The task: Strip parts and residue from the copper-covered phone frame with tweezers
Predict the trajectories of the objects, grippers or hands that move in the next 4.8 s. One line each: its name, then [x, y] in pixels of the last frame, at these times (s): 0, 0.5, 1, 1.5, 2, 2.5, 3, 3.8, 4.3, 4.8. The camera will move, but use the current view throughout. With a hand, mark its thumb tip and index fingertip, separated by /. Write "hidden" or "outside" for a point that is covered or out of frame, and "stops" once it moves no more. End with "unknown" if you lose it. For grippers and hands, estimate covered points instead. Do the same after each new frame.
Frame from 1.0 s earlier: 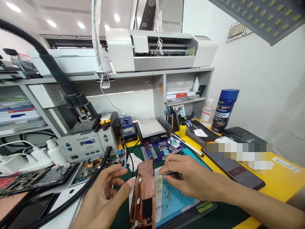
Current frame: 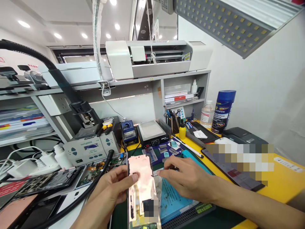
copper-covered phone frame: [143, 193] [140, 193] [140, 193] [141, 194] [141, 197] [142, 198] [141, 197] stops
metal tweezers: [168, 170] [166, 172] [157, 179] [162, 181] [169, 182] [168, 183] [169, 182] [170, 184] [169, 183] [168, 182]
left hand: [142, 171]/[138, 167] [150, 178]/[140, 159] [150, 178]/[141, 168] [151, 179]/[142, 175] [148, 181]/[140, 177] [149, 183]/[142, 183] [149, 184]/[143, 182] [151, 183]/[144, 171] [149, 183]/[144, 176] [148, 183]/[144, 173]
right hand: [169, 173]/[160, 174] [168, 179]/[159, 178] [169, 182]/[161, 182] [166, 186]/[163, 187] [167, 186]/[164, 189] [167, 187]/[169, 190] [168, 186]/[169, 192] [167, 188]/[170, 193] [167, 189]/[170, 187] [165, 184]/[170, 190]

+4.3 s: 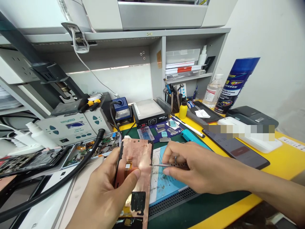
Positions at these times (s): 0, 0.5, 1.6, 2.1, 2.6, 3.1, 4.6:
copper-covered phone frame: [134, 183] [133, 184] [133, 184] [132, 184] [132, 184] [131, 185] [132, 191]
left hand: [144, 166]/[139, 157] [143, 166]/[138, 154] [143, 167]/[137, 157] [142, 166]/[136, 147] [145, 166]/[137, 147] [143, 166]/[133, 146] [148, 161]/[139, 158]
right hand: [166, 172]/[169, 169] [164, 167]/[169, 173] [164, 169]/[171, 171] [167, 167]/[170, 172] [167, 167]/[174, 173] [166, 164]/[173, 172] [165, 171]/[161, 173]

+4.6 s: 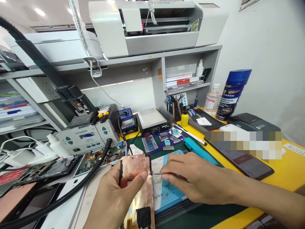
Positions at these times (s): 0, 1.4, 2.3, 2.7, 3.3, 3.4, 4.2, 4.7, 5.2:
copper-covered phone frame: [138, 196] [136, 198] [136, 203] [135, 204] [134, 203] [133, 203] [136, 205] stops
metal tweezers: [168, 174] [168, 177] [165, 177] [160, 178] [156, 177] [156, 178] [164, 181] [159, 181] [160, 181]
left hand: [152, 168]/[144, 166] [150, 173]/[144, 174] [153, 174]/[145, 174] [153, 174]/[143, 180] [149, 172]/[144, 172] [149, 173]/[144, 175] [151, 177]/[144, 178] [150, 177]/[142, 182] [150, 177]/[143, 181]
right hand: [168, 178]/[164, 180] [168, 183]/[165, 184] [168, 180]/[164, 183] [168, 181]/[169, 186] [167, 179]/[164, 182] [168, 179]/[162, 181] [167, 184]/[168, 185] [167, 183]/[170, 189] [167, 186]/[164, 187]

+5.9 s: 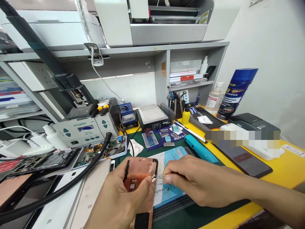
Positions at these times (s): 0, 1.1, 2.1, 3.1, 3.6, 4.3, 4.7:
metal tweezers: [163, 177] [165, 169] [169, 173] [167, 171] [168, 175] [166, 169] [162, 175]
left hand: [155, 173]/[149, 173] [154, 171]/[150, 174] [156, 172]/[150, 173] [153, 174]/[147, 186] [159, 176]/[153, 188] [153, 172]/[151, 177] [156, 175]/[151, 184]
right hand: [169, 178]/[179, 188] [165, 173]/[164, 176] [170, 181]/[168, 180] [166, 176]/[165, 182] [166, 175]/[168, 191] [167, 172]/[167, 178] [164, 180]/[170, 187]

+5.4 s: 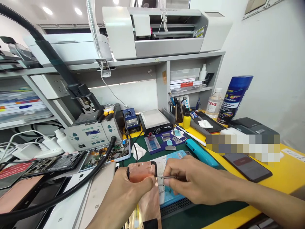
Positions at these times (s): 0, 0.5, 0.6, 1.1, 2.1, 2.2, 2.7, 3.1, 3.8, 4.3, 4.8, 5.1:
metal tweezers: [171, 177] [167, 178] [167, 178] [170, 178] [164, 175] [165, 176] [172, 172] [165, 176] [171, 173] [168, 174] [164, 176] [171, 175]
left hand: [158, 177]/[157, 183] [159, 178]/[157, 188] [159, 177]/[158, 188] [160, 178]/[158, 188] [161, 177]/[156, 188] [162, 177]/[156, 189] [160, 172]/[153, 183] [160, 175]/[152, 186] [158, 173]/[152, 185] [158, 174]/[145, 189] [160, 172]/[142, 189] [159, 173]/[142, 188]
right hand: [169, 184]/[169, 185] [169, 182]/[173, 193] [168, 181]/[178, 195] [169, 182]/[174, 189] [172, 178]/[171, 183] [171, 175]/[175, 185] [169, 176]/[168, 181] [169, 176]/[184, 195] [169, 177]/[168, 182] [172, 178]/[169, 183] [170, 179]/[178, 189] [170, 179]/[171, 183]

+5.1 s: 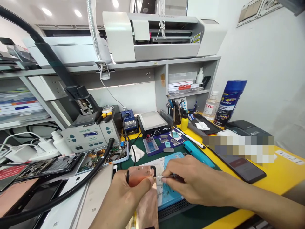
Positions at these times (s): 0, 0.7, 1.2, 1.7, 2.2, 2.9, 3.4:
metal tweezers: [169, 177] [161, 177] [166, 177] [161, 176] [174, 181] [166, 179] [162, 180]
left hand: [157, 175]/[140, 190] [158, 176]/[140, 190] [158, 178]/[146, 191] [157, 175]/[142, 189] [159, 178]/[149, 194] [158, 178]/[151, 189] [158, 181]/[150, 190]
right hand: [168, 181]/[168, 185] [164, 181]/[175, 197] [163, 186]/[167, 183] [164, 180]/[169, 189] [166, 177]/[171, 195] [166, 184]/[167, 188] [169, 182]/[172, 194]

